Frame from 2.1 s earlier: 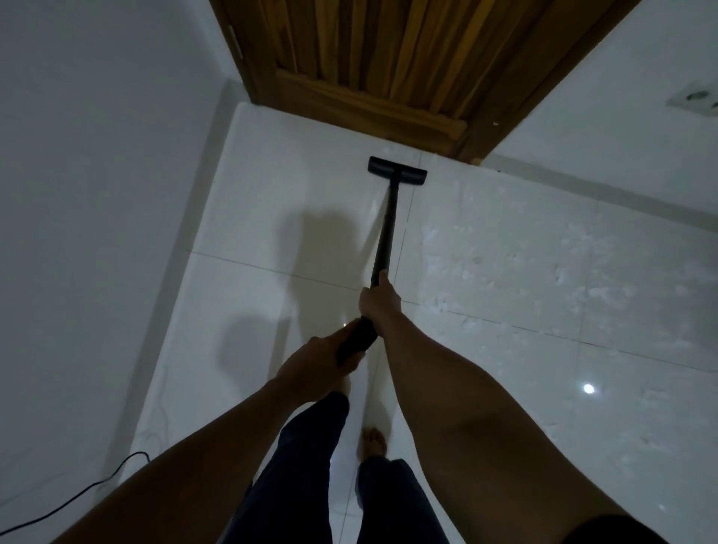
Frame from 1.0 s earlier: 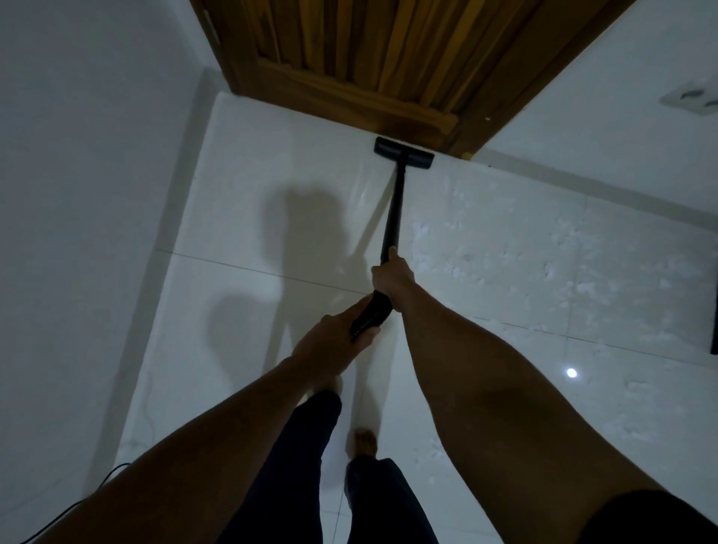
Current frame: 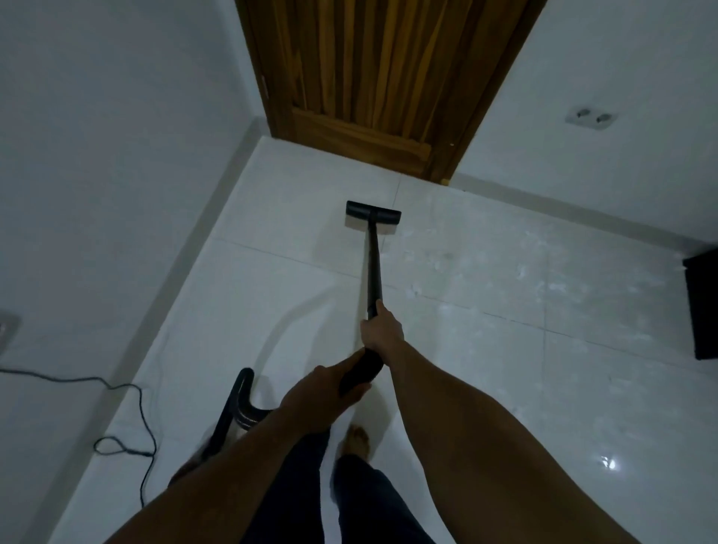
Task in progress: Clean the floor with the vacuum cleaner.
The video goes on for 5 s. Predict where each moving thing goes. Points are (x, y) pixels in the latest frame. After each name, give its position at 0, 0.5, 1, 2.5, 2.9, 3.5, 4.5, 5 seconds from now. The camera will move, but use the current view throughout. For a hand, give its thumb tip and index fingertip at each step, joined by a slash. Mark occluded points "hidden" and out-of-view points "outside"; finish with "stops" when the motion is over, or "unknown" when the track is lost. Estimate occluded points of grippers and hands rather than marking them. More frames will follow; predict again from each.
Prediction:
black vacuum wand with floor nozzle and hose: (374, 275) (347, 437) outside outside outside outside (439, 413) (411, 318)
red and black vacuum canister: (193, 471) (193, 471) (193, 471) outside outside outside outside hidden
left hand: (365, 381)/(366, 344) outside/(335, 540) outside outside outside outside outside/(439, 495) (407, 407)/(406, 378)
right hand: (367, 323)/(382, 298) (337, 478)/(359, 441) outside outside outside outside (425, 459)/(434, 425) (398, 360)/(410, 339)

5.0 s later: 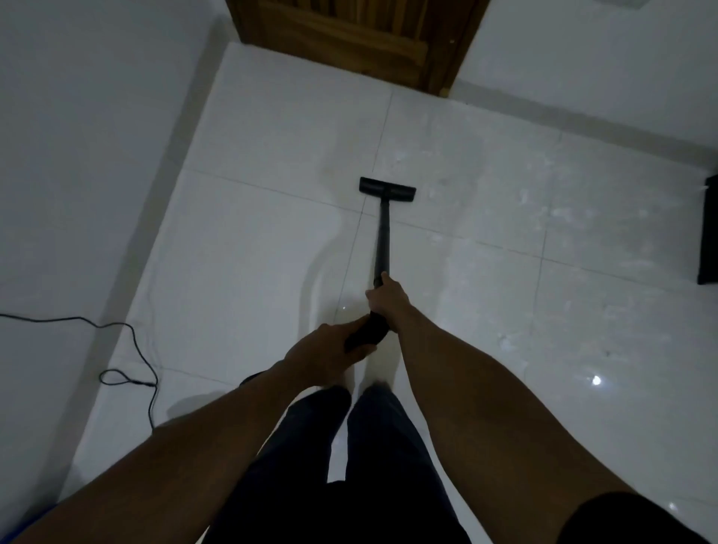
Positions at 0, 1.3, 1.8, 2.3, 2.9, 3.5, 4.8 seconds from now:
black vacuum wand with floor nozzle and hose: (383, 247) (413, 64) (406, 78) (386, 164) (409, 325) (453, 543) outside
red and black vacuum canister: hidden hidden hidden (216, 378) (216, 378) (216, 378) outside
left hand: (372, 340)/(374, 310) (404, 128)/(398, 116) (398, 156)/(393, 149) (373, 273)/(374, 249) (396, 464)/(383, 422) outside outside
right hand: (370, 292)/(386, 270) (400, 113)/(412, 102) (392, 130)/(406, 119) (372, 222)/(388, 202) (391, 383)/(408, 354) outside/(442, 542) outside

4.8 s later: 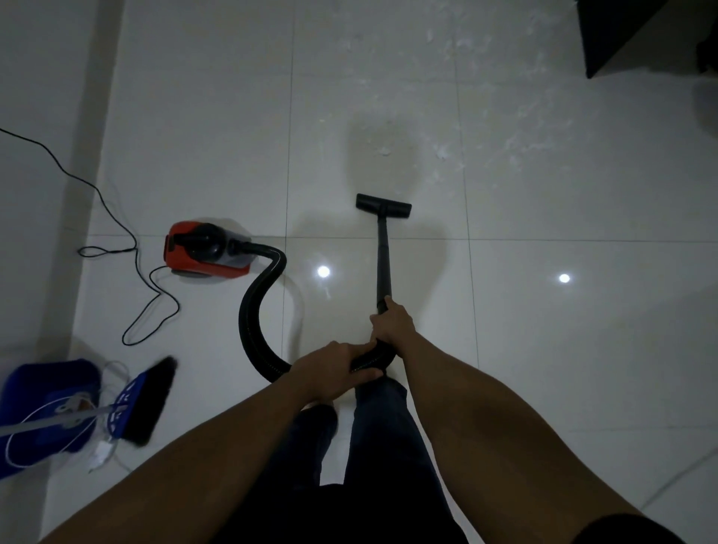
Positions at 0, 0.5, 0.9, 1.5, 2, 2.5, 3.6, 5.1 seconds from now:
black vacuum wand with floor nozzle and hose: (384, 267) (417, 183) (421, 133) (389, 44) outside outside outside outside
red and black vacuum canister: (206, 249) (211, 245) (211, 245) (211, 245) (235, 126) (242, 75) hidden (229, 16)
left hand: (382, 370)/(382, 348) (441, 267)/(435, 254) (452, 199)/(444, 192) (406, 94)/(405, 89) (396, 14)/(395, 19) outside outside outside
right hand: (373, 315)/(388, 292) (416, 238)/(423, 219) (420, 187)/(424, 171) (389, 98)/(395, 87) (380, 37)/(386, 32) outside outside outside

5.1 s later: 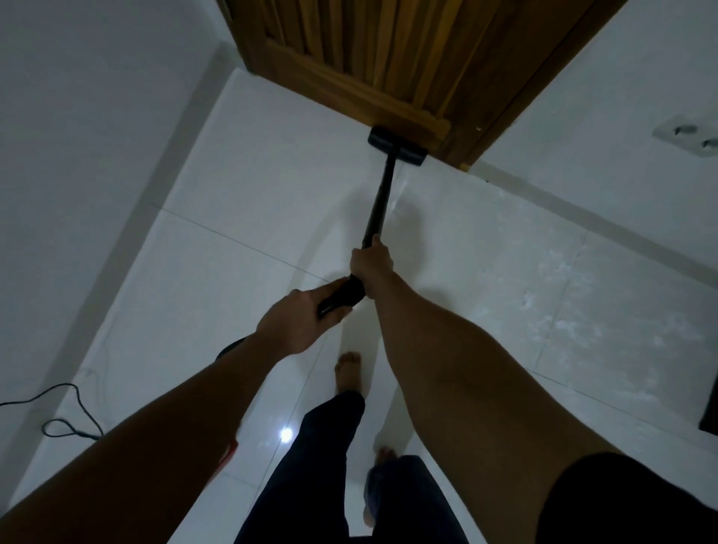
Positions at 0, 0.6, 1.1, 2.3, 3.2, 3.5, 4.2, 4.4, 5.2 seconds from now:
black vacuum wand with floor nozzle and hose: (378, 210) (395, 240) (468, 376) outside outside outside outside outside outside
red and black vacuum canister: (228, 455) (228, 455) hidden outside outside (195, 517) stops
left hand: (344, 305)/(343, 272) (356, 343)/(357, 306) (413, 501)/(421, 456) outside outside outside outside outside outside
right hand: (356, 254)/(377, 234) (373, 284)/(392, 260) (430, 420)/(456, 381) outside outside outside outside outside outside

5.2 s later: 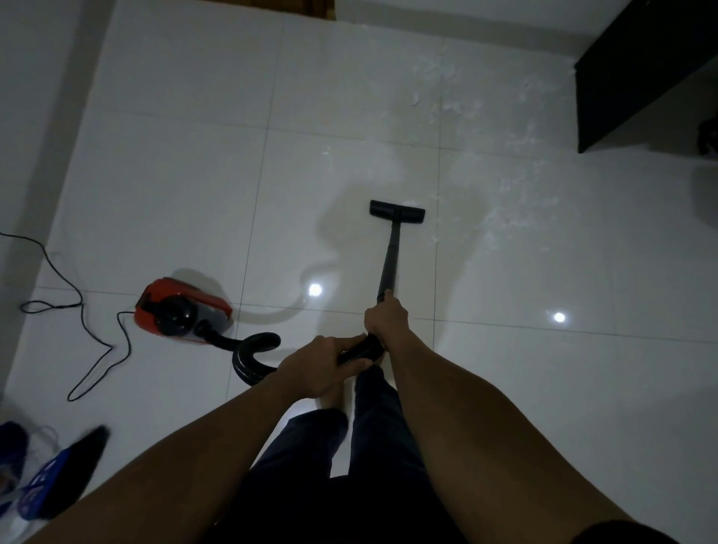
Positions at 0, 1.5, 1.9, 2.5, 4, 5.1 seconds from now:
black vacuum wand with floor nozzle and hose: (390, 265) (395, 130) (370, 55) outside outside (401, 81)
red and black vacuum canister: (182, 312) (218, 214) (197, 155) (188, 88) hidden (237, 185)
left hand: (368, 357)/(370, 329) (392, 193)/(380, 189) (360, 101)/(362, 97) (350, 32)/(351, 33) outside (407, 163)/(404, 147)
right hand: (376, 314)/(393, 288) (386, 179)/(397, 163) (362, 106)/(375, 97) (354, 51)/(365, 44) outside (394, 140)/(402, 123)

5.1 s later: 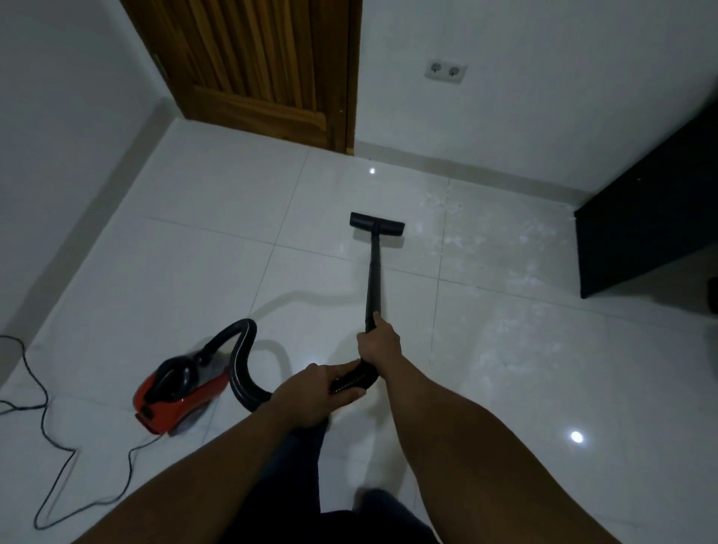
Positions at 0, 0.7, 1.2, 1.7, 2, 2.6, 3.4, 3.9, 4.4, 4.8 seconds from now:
black vacuum wand with floor nozzle and hose: (374, 284) outside outside outside outside (508, 522) (474, 355) (450, 271) (464, 184) (461, 146)
red and black vacuum canister: (179, 393) outside outside (201, 419) (201, 419) (201, 419) (284, 428) (283, 365) (331, 260) (350, 210)
left hand: (363, 386)/(367, 358) outside outside outside outside outside (490, 461)/(479, 439) (454, 343)/(449, 330) (465, 234)/(458, 229) (465, 186)/(457, 180)
right hand: (364, 333)/(378, 309) outside outside outside outside outside/(496, 538) (461, 407)/(468, 379) (437, 317)/(444, 299) (452, 231)/(458, 217) (450, 187)/(455, 178)

